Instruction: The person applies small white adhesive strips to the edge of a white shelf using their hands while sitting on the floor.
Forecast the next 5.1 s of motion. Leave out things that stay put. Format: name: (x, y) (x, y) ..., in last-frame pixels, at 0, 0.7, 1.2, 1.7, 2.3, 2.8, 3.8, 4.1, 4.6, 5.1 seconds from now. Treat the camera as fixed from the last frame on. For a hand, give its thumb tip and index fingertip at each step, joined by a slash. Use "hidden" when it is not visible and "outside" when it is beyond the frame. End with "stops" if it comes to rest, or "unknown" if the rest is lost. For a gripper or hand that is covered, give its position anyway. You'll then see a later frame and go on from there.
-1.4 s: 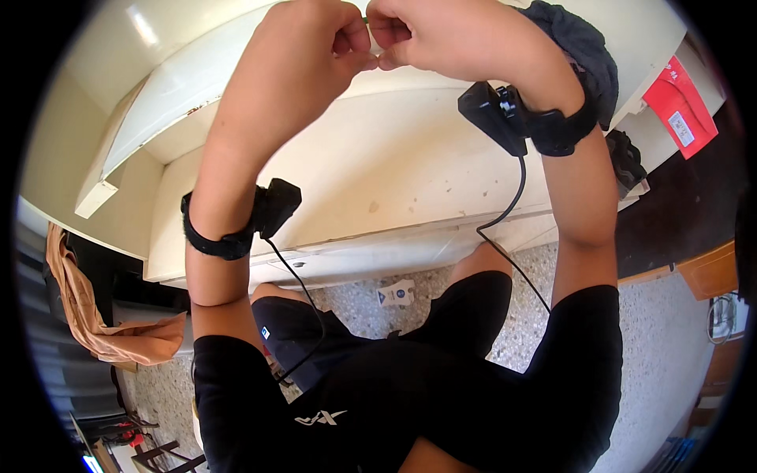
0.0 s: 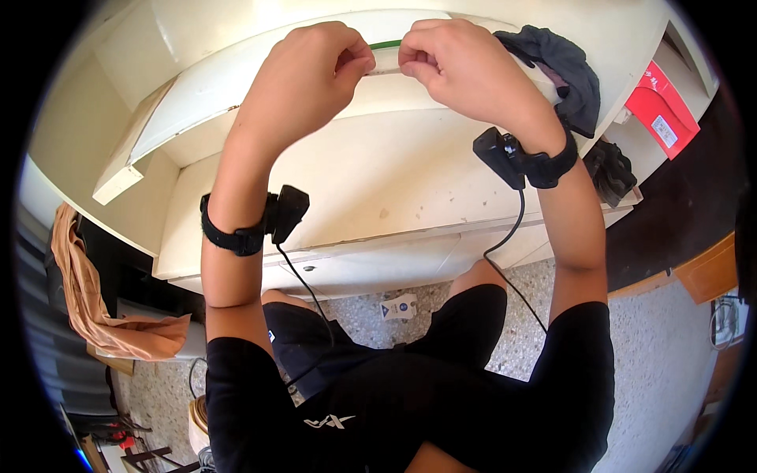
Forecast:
small white adhesive strip: (386, 71) (409, 70) (411, 73) (407, 74) (404, 71) (397, 72) (379, 69) stops
left hand: (363, 62)/(357, 61) (376, 90)/(373, 79) (397, 73)/(384, 72) (393, 75)/(377, 72) (372, 74)/(374, 76) (370, 66)/(371, 65) (364, 68)/(353, 69) (362, 69)/(351, 71) (362, 68)/(356, 65) (360, 72)/(356, 66)
right hand: (413, 63)/(417, 62) (431, 51)/(432, 54) (427, 78)/(429, 61) (417, 79)/(417, 66) (421, 75)/(427, 72) (422, 65)/(429, 70) (404, 79)/(408, 81) (395, 76)/(406, 79) (388, 72)/(400, 75) (390, 69)/(397, 73)

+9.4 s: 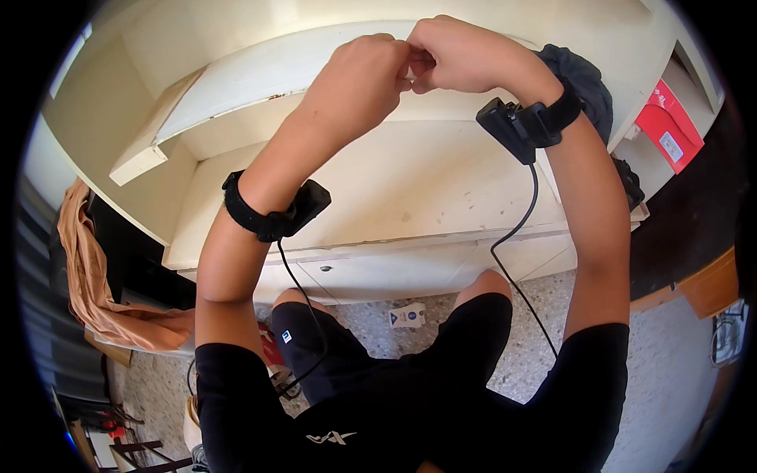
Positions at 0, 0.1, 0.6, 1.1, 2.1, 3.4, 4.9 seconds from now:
small white adhesive strip: (410, 79) (408, 79) hidden hidden (300, 92) (292, 94) (301, 92)
left hand: (398, 78)/(393, 72) (398, 78)/(395, 72) (397, 78)/(389, 73) (409, 90)/(406, 83) (287, 96)/(279, 89) (267, 105)/(272, 87) (274, 102)/(281, 87)
right hand: (424, 82)/(432, 72) (422, 79)/(430, 71) (447, 94)/(457, 71) (511, 89)/(513, 78) (312, 95)/(312, 89) (312, 83)/(320, 80) (327, 87)/(301, 78)

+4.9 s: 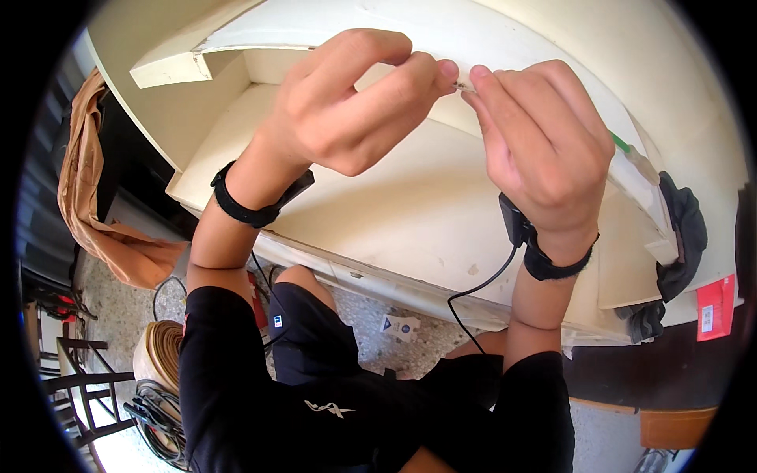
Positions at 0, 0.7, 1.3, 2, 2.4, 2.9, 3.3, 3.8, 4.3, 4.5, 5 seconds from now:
small white adhesive strip: (462, 85) (458, 82) (459, 78) (440, 73) (460, 79) (463, 80) (458, 78) (460, 77) (473, 83) (472, 81) (450, 82)
left hand: (409, 71)/(443, 63) (436, 84)/(445, 67) (429, 80)/(438, 67) (407, 85)/(408, 79) (382, 104)/(372, 95) (420, 147)/(423, 127) (437, 84)/(436, 61) (451, 79)/(439, 58) (454, 82)/(435, 66) (441, 78)/(433, 65) (421, 76)/(420, 65)
right hand: (491, 97)/(483, 72) (483, 90)/(479, 77) (480, 87)/(483, 84) (475, 90)/(474, 76) (473, 82)/(474, 77) (476, 90)/(475, 78) (463, 86)/(483, 76) (468, 89)/(487, 78) (480, 89)/(481, 74) (478, 91)/(478, 80) (472, 95)/(478, 91)

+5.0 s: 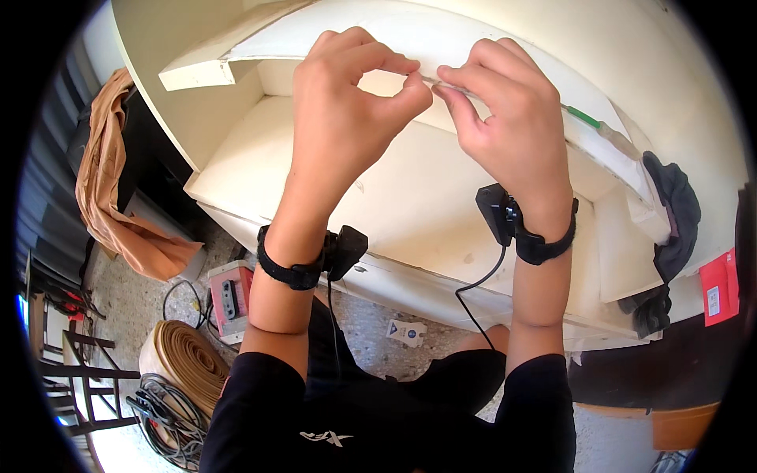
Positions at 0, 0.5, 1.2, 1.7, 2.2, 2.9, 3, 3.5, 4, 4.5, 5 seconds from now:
left hand: (406, 77)/(405, 68) (413, 92)/(411, 67) (407, 77)/(411, 68) (398, 65)/(406, 60) (398, 71)/(402, 61) (405, 68)/(407, 61) (398, 67)/(397, 61) (408, 75)/(407, 63) (404, 72)/(412, 66) (385, 73)/(398, 71) (389, 73)/(403, 69)
right hand: (449, 89)/(452, 85) (447, 88)/(451, 87) (447, 86)/(450, 90) (445, 85)/(449, 93) (442, 85)/(447, 92) (440, 85)/(448, 84) (439, 85)/(447, 85) (438, 83)/(447, 83) (442, 82)/(446, 77) (436, 82)/(445, 89) (431, 84)/(433, 76)

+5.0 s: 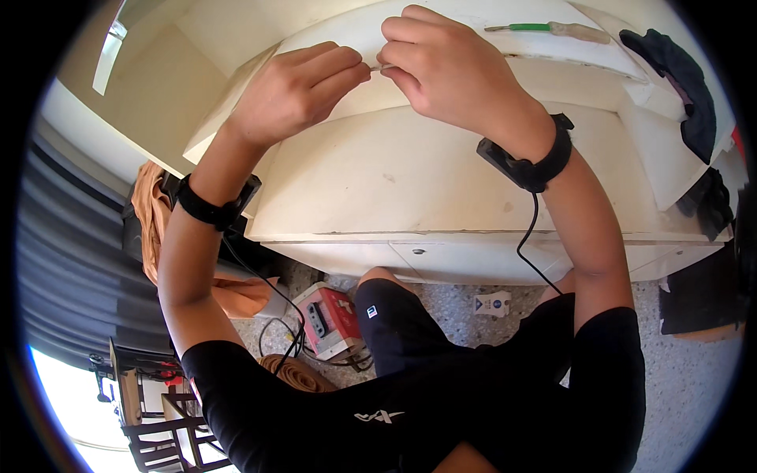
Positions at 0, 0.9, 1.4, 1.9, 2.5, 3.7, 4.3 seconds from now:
left hand: (352, 79)/(358, 71) (341, 80)/(354, 72) (342, 82)/(353, 73) (361, 73)/(359, 67) (345, 74)/(339, 67) (356, 67)/(351, 64) (355, 73)/(349, 69)
right hand: (388, 71)/(386, 63) (401, 72)/(404, 75) (401, 74)/(403, 76) (394, 71)/(405, 72) (392, 69)/(404, 71) (390, 70)/(395, 65) (389, 70)/(403, 72)

